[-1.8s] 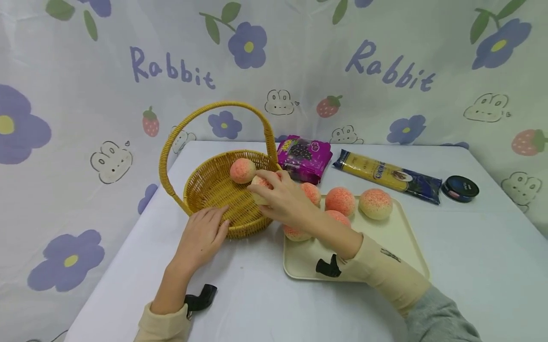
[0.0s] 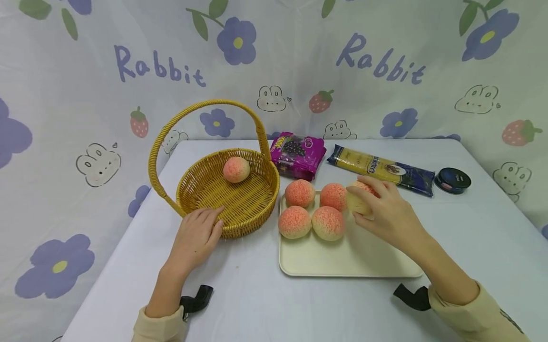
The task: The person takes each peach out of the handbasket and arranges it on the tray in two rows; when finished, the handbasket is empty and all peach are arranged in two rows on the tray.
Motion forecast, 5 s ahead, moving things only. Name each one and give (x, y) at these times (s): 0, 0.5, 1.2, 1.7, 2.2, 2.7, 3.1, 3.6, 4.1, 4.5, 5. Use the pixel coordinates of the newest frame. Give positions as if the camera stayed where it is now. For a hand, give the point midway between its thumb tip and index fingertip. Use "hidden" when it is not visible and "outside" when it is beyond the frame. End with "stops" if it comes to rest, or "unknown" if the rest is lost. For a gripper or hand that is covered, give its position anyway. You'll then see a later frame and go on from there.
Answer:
pink and yellow peach: (360, 199) (367, 217) (361, 229) stops
right hand: (349, 204) (355, 223) (350, 231) (349, 230) (348, 227) (332, 212) (295, 198) (271, 179) (253, 166) (240, 164) (227, 167)

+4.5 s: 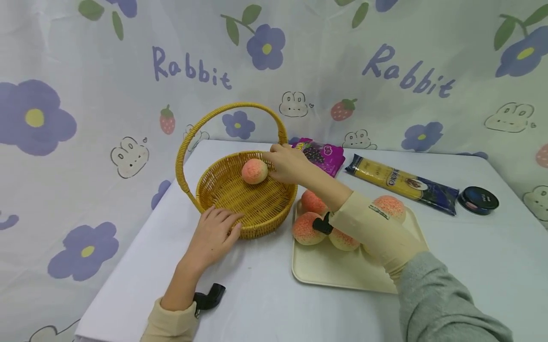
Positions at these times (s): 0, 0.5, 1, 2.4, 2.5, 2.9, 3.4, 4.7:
pink and yellow peach: (254, 171) (253, 171) (252, 173) (262, 182) (262, 181) (259, 177) (254, 172) (282, 171)
right hand: (260, 166) (247, 168) (240, 174) (249, 188) (249, 187) (247, 185) (242, 180) (274, 184)

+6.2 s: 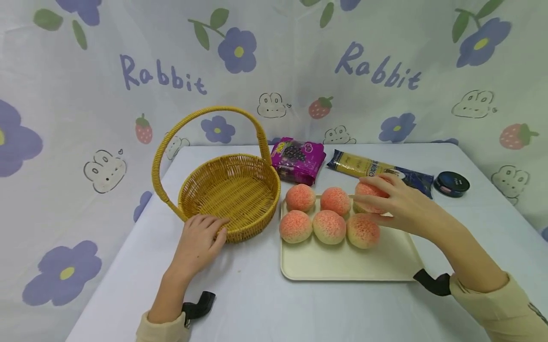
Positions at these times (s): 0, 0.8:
pink and yellow peach: (371, 197) (396, 221)
right hand: (360, 213) (386, 230)

